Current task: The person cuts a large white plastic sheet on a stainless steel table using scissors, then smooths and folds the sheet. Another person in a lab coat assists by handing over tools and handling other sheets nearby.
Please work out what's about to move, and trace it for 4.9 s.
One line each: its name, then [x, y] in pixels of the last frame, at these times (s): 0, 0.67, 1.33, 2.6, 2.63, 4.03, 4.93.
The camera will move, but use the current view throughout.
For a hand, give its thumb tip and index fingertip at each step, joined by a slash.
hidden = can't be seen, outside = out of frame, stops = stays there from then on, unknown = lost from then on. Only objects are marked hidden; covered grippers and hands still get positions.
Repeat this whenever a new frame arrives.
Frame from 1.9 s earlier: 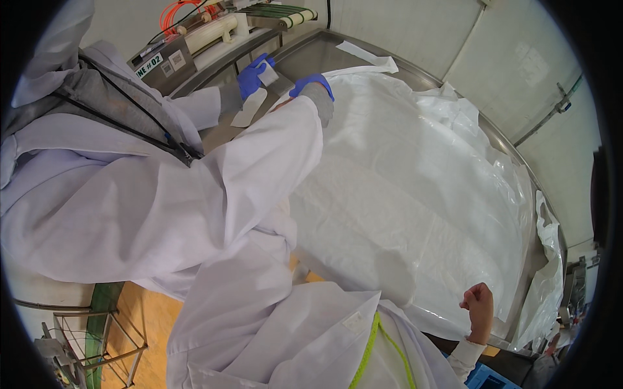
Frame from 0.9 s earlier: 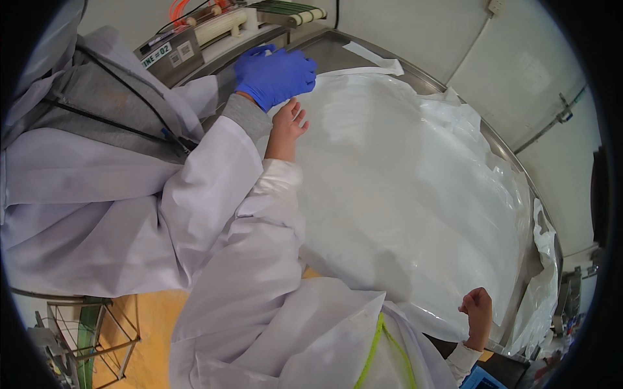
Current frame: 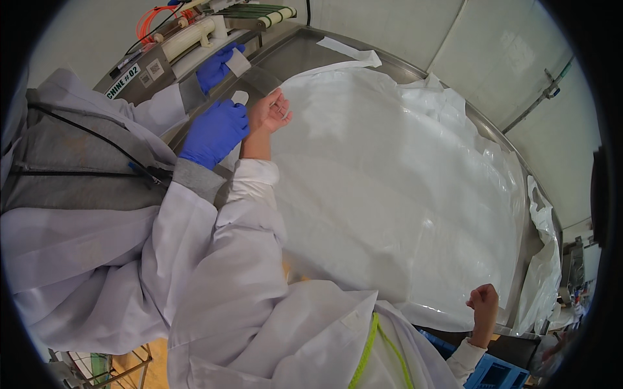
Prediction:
left hand: [280, 89]/[279, 92] [299, 105]/[296, 109] [294, 116]/[288, 119] [318, 188]/[306, 166] [320, 194]/[306, 169] [310, 208]/[305, 166] [280, 83]/[283, 85]
right hand: [475, 292]/[477, 293] [486, 295]/[487, 295] [489, 295]/[491, 297] [508, 297]/[510, 299] [509, 297]/[511, 299] [507, 314]/[509, 315] [504, 305]/[506, 306]

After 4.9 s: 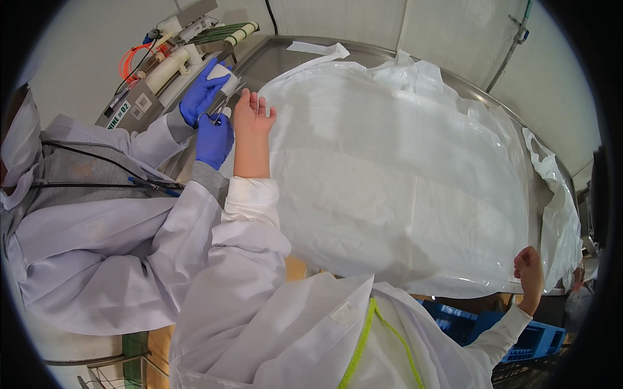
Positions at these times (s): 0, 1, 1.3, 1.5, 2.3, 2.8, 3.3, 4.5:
large white plastic sheet: [394, 185] [394, 185] [394, 185] [394, 185] [394, 185] [389, 199] [385, 201] [381, 203]
left hand: [244, 90]/[249, 92] [260, 94]/[257, 99] [266, 91]/[264, 92] [263, 92]/[263, 94] [293, 137]/[290, 136] [301, 147]/[298, 148] [299, 146]/[296, 146] [299, 151]/[296, 152]
right hand: [518, 259]/[520, 259] [518, 272]/[520, 273] [520, 271]/[521, 272] [522, 267]/[523, 268] [527, 212]/[525, 211] [502, 206]/[500, 205] [498, 207]/[499, 200] [495, 207]/[496, 202]

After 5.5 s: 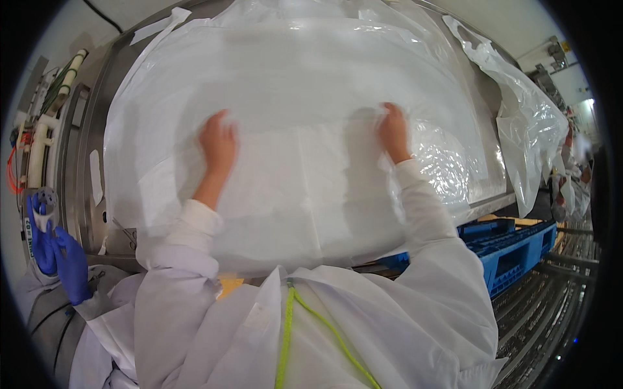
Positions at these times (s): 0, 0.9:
left hand: [234, 129]/[227, 117] [182, 164]/[169, 150]
right hand: [383, 119]/[383, 109] [425, 131]/[432, 121]

